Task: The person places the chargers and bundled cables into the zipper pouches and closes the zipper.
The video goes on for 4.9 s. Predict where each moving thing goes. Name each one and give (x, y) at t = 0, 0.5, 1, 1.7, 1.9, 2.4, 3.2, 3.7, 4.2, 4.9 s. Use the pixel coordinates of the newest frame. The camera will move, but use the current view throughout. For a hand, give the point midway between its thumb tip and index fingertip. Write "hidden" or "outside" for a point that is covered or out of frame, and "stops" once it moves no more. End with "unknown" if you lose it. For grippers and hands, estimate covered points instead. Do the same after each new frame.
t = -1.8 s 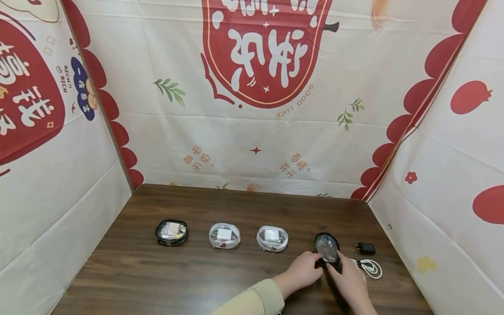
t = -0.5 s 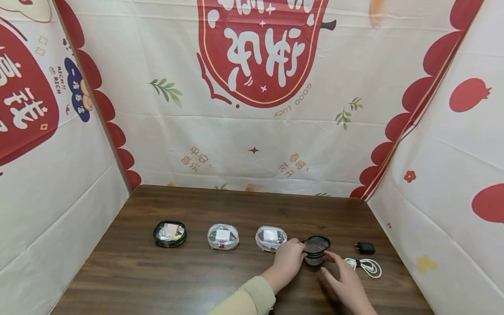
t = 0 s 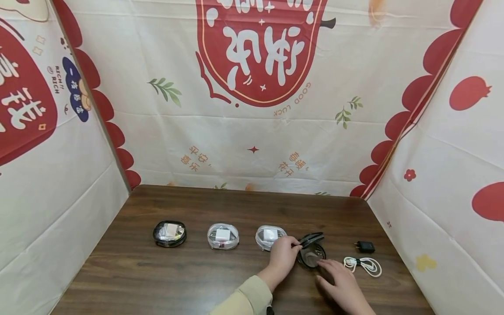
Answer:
bundled white cable: (362, 266) (362, 266) (362, 266) (362, 266) (361, 265) (357, 268) (346, 266) (328, 258) (320, 259) (315, 260)
right hand: (323, 269) (320, 272) (337, 267) (384, 266) (383, 269) (382, 270) (369, 258) (353, 253) (341, 255) (337, 257)

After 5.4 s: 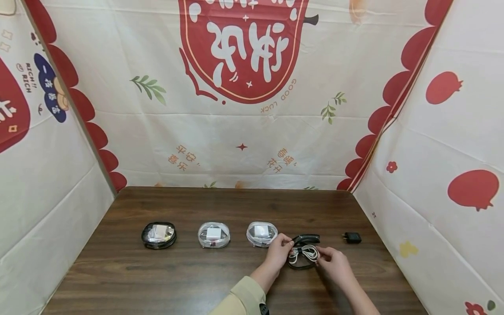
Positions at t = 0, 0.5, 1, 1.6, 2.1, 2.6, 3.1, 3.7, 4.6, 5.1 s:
black plug charger: (353, 237) (353, 237) (353, 237) (353, 237) (353, 237) (353, 237) (353, 237) (349, 238) (352, 240) (344, 243)
right hand: (326, 254) (320, 255) (318, 255) (319, 254) (319, 256) (318, 258) (325, 255) (352, 240) (359, 241) (350, 243)

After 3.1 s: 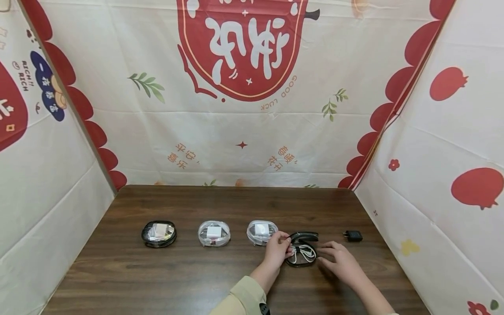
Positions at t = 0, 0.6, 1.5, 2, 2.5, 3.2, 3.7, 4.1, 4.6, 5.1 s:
black zipper pouch with clear lid: (302, 250) (302, 250) (302, 250) (303, 250) (307, 254) (309, 257) (310, 256) (309, 258) stops
black plug charger: (354, 235) (351, 237) (353, 239) (346, 242) (335, 251) (314, 261) (313, 262) (312, 262) hidden hidden
left hand: (299, 239) (298, 239) (299, 240) (299, 240) (303, 244) (307, 246) (307, 246) (305, 247) (304, 254) (302, 256)
right hand: (326, 254) (353, 238) (360, 240) (351, 242) (339, 251) (318, 262) (317, 263) (322, 261) (322, 250) (308, 261)

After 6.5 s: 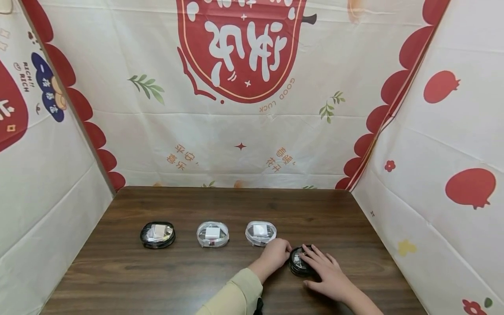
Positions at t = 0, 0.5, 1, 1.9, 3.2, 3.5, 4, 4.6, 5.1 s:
left hand: (298, 252) (296, 252) (296, 257) (297, 265) (293, 254) (291, 256) (295, 266) (295, 267) (292, 256)

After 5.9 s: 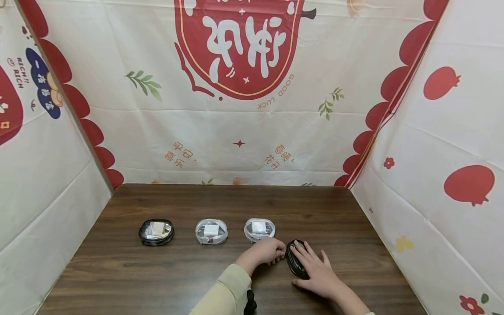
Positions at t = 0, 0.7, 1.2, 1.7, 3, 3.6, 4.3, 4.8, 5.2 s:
left hand: (290, 257) (290, 262) (293, 271) (292, 265) (284, 257) (285, 258) (288, 269) (286, 260) (287, 255)

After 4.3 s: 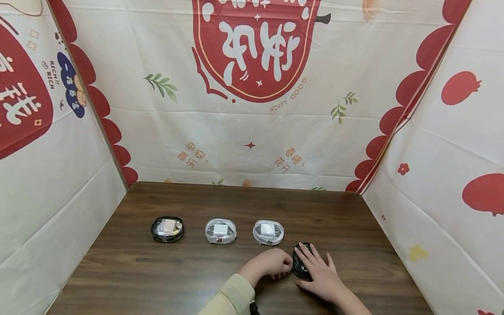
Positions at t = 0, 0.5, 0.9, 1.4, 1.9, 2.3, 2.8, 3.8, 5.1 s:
left hand: (296, 272) (295, 263) (295, 258) (294, 258) (294, 266) (298, 272) (299, 269) (295, 254) (295, 261)

